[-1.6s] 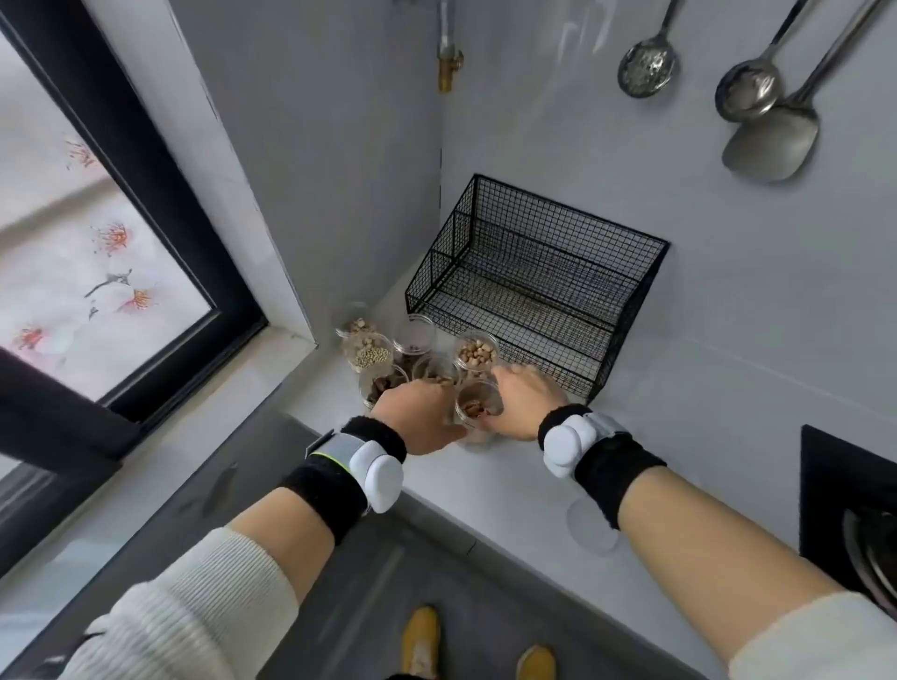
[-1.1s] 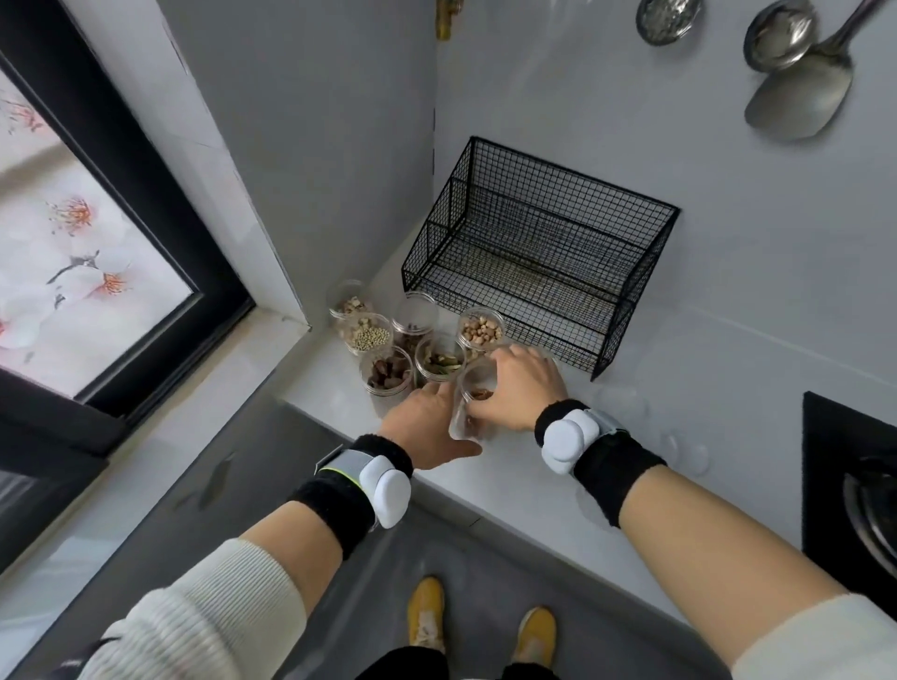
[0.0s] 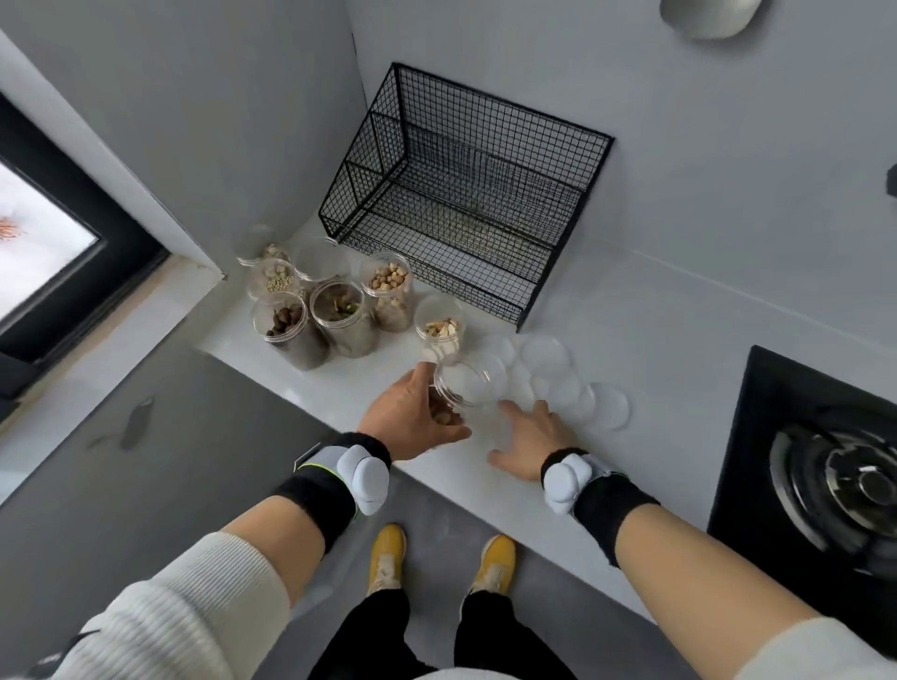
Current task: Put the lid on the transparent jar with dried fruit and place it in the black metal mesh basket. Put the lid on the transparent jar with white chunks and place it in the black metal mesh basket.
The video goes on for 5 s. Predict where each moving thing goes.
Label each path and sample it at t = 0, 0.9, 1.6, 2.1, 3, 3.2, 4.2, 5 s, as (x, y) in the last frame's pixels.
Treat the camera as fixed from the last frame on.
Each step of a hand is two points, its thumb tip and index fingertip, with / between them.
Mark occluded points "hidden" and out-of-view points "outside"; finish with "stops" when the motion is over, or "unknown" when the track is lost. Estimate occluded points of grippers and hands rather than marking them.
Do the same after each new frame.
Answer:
transparent jar with reddish dried fruit: (455, 390) (459, 364) (436, 330) (432, 310) (555, 166) (558, 162) (528, 209) (522, 216)
transparent jar with white chunks: (440, 327) (440, 327) (440, 327) (440, 327) (440, 327) (440, 327) (440, 327) (436, 353)
round translucent plastic lid: (509, 437) (475, 345) (455, 312) (454, 284) (570, 135) (570, 134) (533, 195) (530, 200)
left hand: (470, 430)/(439, 371) (475, 402)/(446, 327) (456, 367)/(429, 307) (457, 352)/(430, 303) (526, 226)/(504, 172) (533, 220)/(514, 173) (482, 303)/(456, 256) (455, 381)/(427, 312)
right hand: (491, 455)/(503, 408) (471, 372)/(451, 314) (444, 266)/(466, 287) (427, 308)/(439, 270) (550, 163)/(570, 111) (552, 163)/(576, 123) (521, 231)/(544, 226) (493, 373)/(508, 349)

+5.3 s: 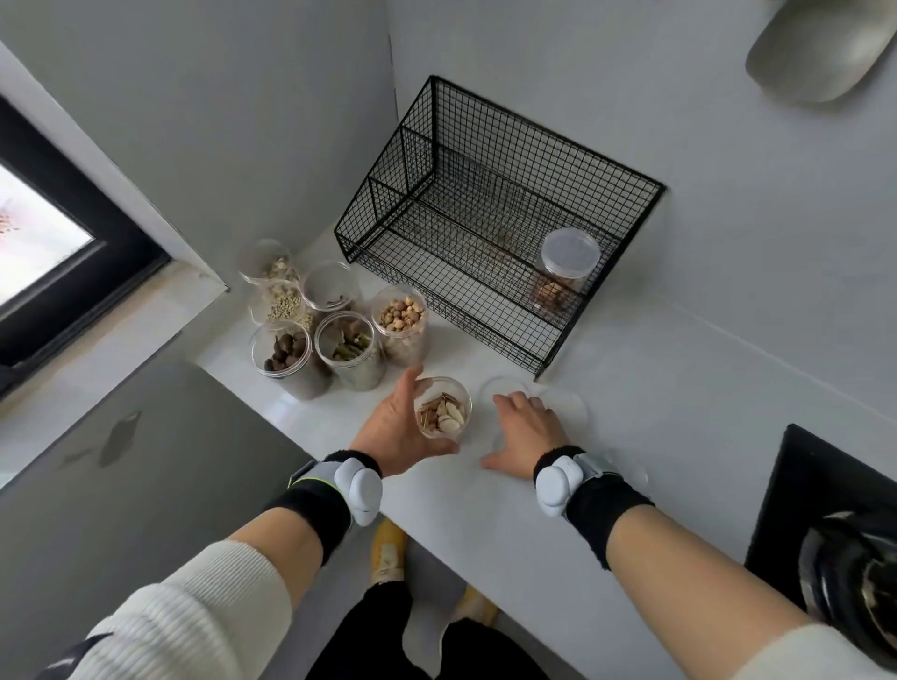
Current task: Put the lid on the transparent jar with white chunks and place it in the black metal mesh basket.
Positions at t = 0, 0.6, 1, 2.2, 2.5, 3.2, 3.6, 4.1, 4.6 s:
transparent jar with white chunks: (442, 412) (440, 397) (444, 382) (440, 369) (438, 371) (441, 371) (455, 367) (528, 309) (529, 317)
round translucent plastic lid: (499, 437) (505, 394) (507, 344) (474, 348) (469, 359) (465, 355) (480, 345) (545, 293) (534, 305)
left hand: (458, 450)/(421, 369) (455, 430)/(431, 359) (459, 421)/(440, 337) (462, 401)/(449, 317) (459, 404)/(446, 316) (463, 402)/(454, 328) (479, 411)/(459, 318) (514, 386)/(491, 289) (473, 368)/(453, 307)
right hand: (481, 461)/(498, 404) (489, 421)/(520, 367) (470, 335)/(517, 325) (463, 297)/(503, 358) (448, 328)/(475, 302) (441, 363)/(446, 319) (456, 371)/(465, 321) (525, 319)/(546, 256) (508, 331)/(544, 297)

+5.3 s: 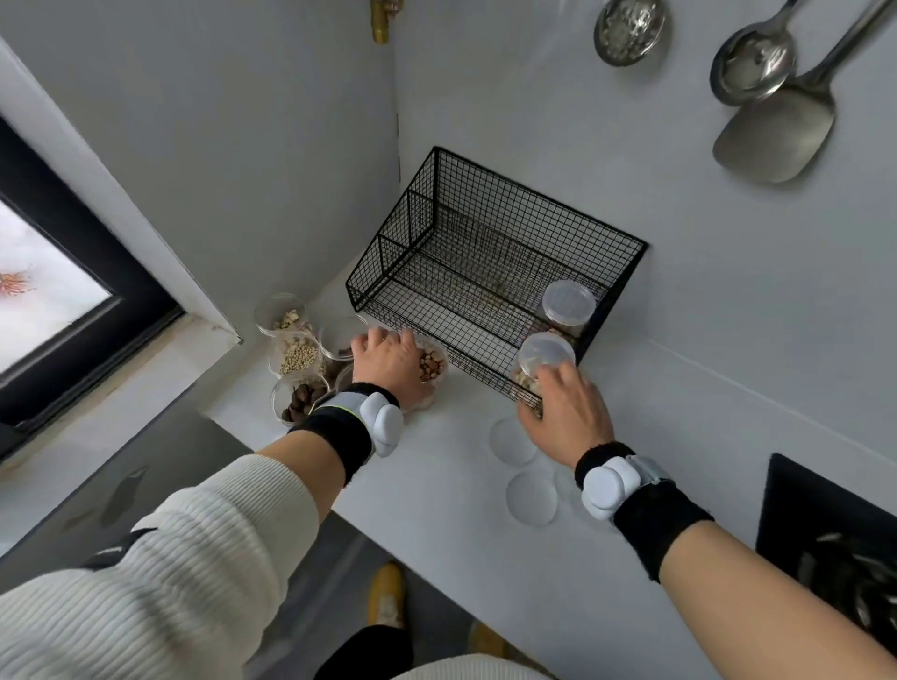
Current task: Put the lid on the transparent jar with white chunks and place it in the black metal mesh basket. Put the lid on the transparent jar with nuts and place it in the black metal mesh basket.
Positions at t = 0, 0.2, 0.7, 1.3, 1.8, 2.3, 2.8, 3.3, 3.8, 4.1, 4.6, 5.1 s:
transparent jar with nuts: (428, 367) (445, 376) (461, 433) (458, 438) (462, 428) (462, 422) (466, 430) (465, 422) (468, 419) (468, 412) stops
round translucent plastic lid: (533, 498) (533, 498) (529, 494) (530, 456) (499, 399) (489, 405) (494, 418) (493, 403) (500, 397) (504, 388) (496, 391) (502, 387)
left hand: (434, 387)/(407, 343) (453, 401)/(429, 351) (475, 460)/(443, 396) (472, 461)/(441, 406) (481, 458)/(459, 382) (483, 457)/(462, 374) (485, 460)/(472, 383) (491, 450)/(467, 369) (494, 445)/(470, 366) (493, 440)/(468, 361) (495, 440)/(466, 361) (502, 438)/(473, 357)
right hand: (521, 405)/(539, 382) (536, 420)/(553, 403) (516, 519)/(527, 463) (515, 481)/(523, 445) (488, 412)/(492, 378) (476, 424)/(468, 376) (464, 394)/(492, 401) (479, 417)/(467, 370) (470, 416)/(476, 373) (490, 421)/(468, 357) (475, 393)/(486, 340) (477, 381)/(489, 342)

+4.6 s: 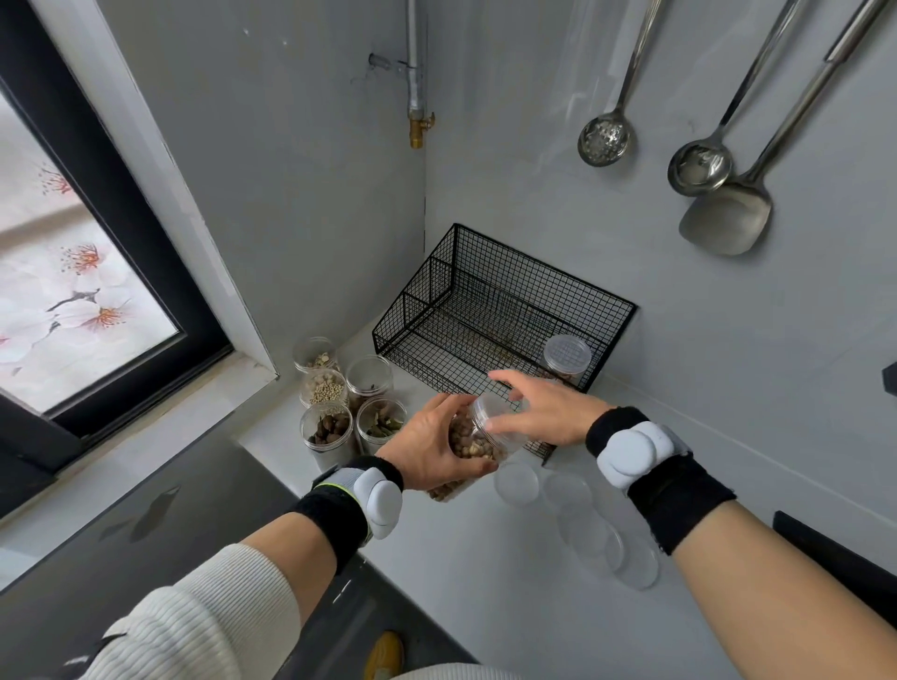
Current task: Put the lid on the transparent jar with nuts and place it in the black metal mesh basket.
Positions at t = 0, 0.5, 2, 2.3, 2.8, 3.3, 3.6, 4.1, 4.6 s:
transparent jar with nuts: (472, 439) (477, 437) (507, 364) (520, 313) (520, 321) (515, 341) stops
transparent jar with green dried items: (383, 423) (383, 423) (383, 423) (383, 423) (383, 423) (383, 423) (383, 423) (388, 440) (440, 451)
round translucent plastic lid: (498, 419) (503, 415) (518, 345) (535, 294) (525, 308) (521, 330) stops
left hand: (495, 461)/(473, 395) (501, 459)/(479, 391) (530, 395)/(499, 334) (529, 354)/(493, 299) (517, 356)/(489, 318) (513, 364)/(487, 328) (485, 376)/(471, 348) (397, 441)/(408, 399) (440, 467)/(449, 412)
right hand: (478, 416)/(491, 379) (480, 405)/(494, 380) (504, 368)/(507, 320) (522, 318)/(541, 276) (509, 321)/(532, 297) (511, 337)/(529, 326) (503, 346)/(517, 336) (476, 391)/(484, 379) (504, 447)/(508, 433)

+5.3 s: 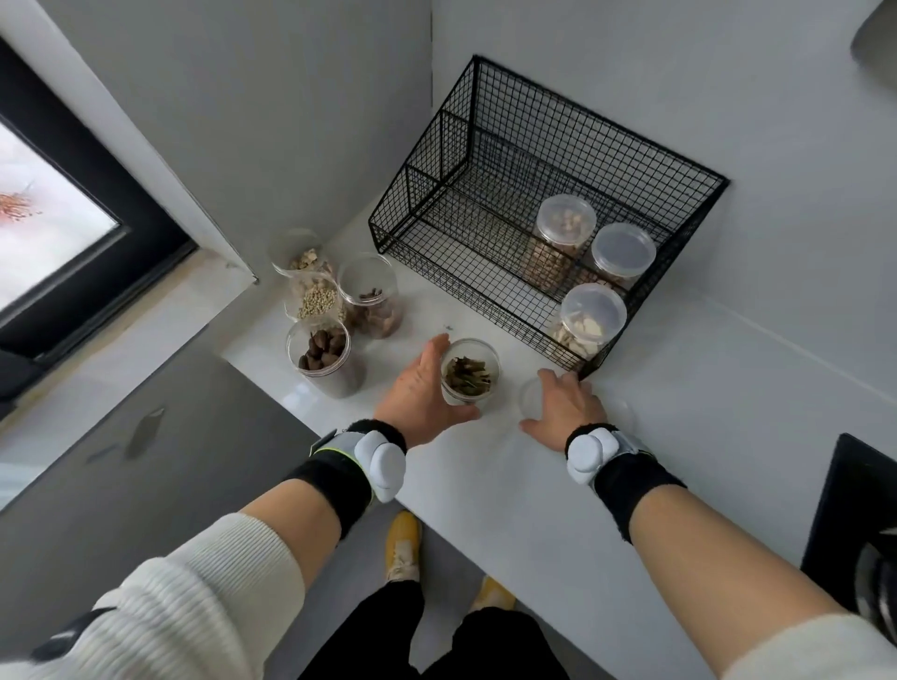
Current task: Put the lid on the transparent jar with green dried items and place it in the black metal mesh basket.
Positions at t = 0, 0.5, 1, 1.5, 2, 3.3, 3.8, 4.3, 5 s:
transparent jar with green dried items: (468, 374) (457, 356) (457, 340) (474, 349) (475, 369) (490, 382) (491, 374) (485, 366) (490, 357)
round translucent plastic lid: (540, 401) (531, 366) (494, 313) (506, 335) (509, 349) (533, 365) (531, 351) (531, 348) (527, 341)
left hand: (480, 413)/(445, 340) (470, 388)/(441, 317) (483, 379)/(452, 284) (497, 400)/(475, 291) (500, 422)/(477, 306) (527, 431)/(503, 330) (534, 422)/(504, 318) (529, 408)/(500, 306) (529, 403)/(501, 305)
right hand: (520, 422)/(544, 378) (509, 388)/(532, 355) (490, 303)/(504, 294) (496, 339)/(477, 291) (506, 295)/(548, 377) (552, 392)/(510, 323) (524, 302)/(567, 363) (514, 371)/(504, 306) (508, 313)/(519, 290)

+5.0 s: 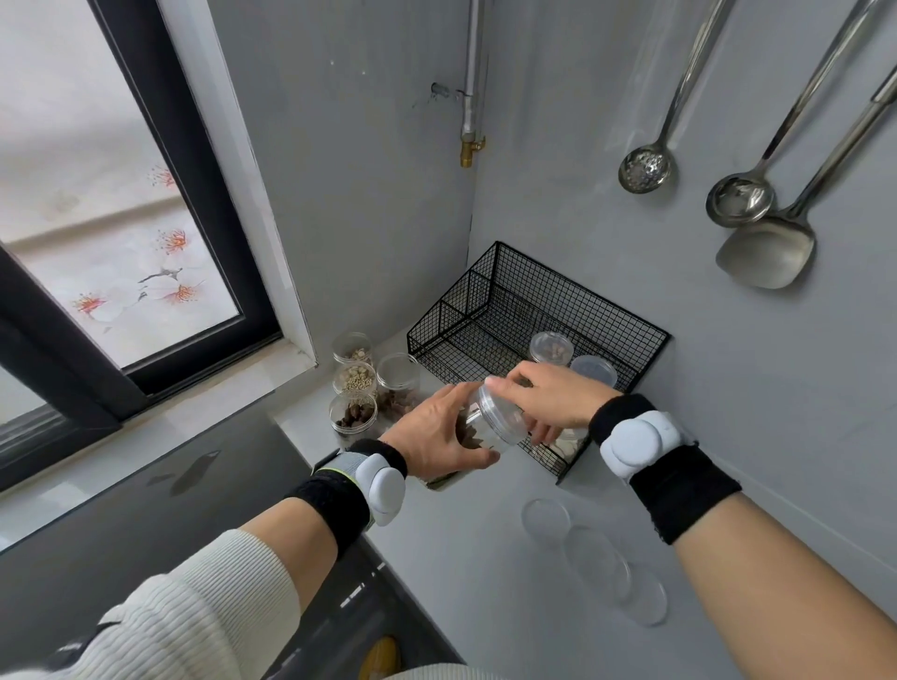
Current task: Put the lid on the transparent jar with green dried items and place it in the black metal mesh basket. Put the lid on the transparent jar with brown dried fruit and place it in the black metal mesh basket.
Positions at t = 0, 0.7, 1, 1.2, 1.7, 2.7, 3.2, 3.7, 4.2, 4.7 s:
transparent jar with green dried items: (476, 428) (481, 434) (499, 398) (509, 349) (516, 316) (507, 339) stops
transparent jar with brown dried fruit: (399, 384) (399, 384) (399, 384) (399, 384) hidden hidden (405, 382) (462, 426) (477, 461) (481, 465)
round translucent plastic lid: (502, 414) (505, 415) (515, 381) (529, 330) (526, 292) (511, 322) stops
round translucent plastic lid: (547, 522) (547, 522) (547, 522) (547, 522) (547, 522) (547, 522) (547, 522) (547, 522) (547, 522) (538, 503)
left hand: (496, 452)/(485, 386) (510, 457)/(492, 391) (523, 426)/(500, 358) (524, 375)/(493, 311) (498, 334)/(496, 287) (435, 356)/(436, 333) (411, 392)/(397, 347) (467, 444)/(452, 392) (487, 485)/(467, 426) (487, 492)/(472, 442)
right hand: (485, 383)/(499, 379) (490, 403)/(499, 388) (499, 395)/(510, 354) (512, 346)/(533, 307) (507, 301)/(529, 282) (489, 338)/(501, 319) (472, 370)/(478, 349) (517, 430)/(526, 428) (522, 531)/(537, 487) (517, 506)/(526, 473)

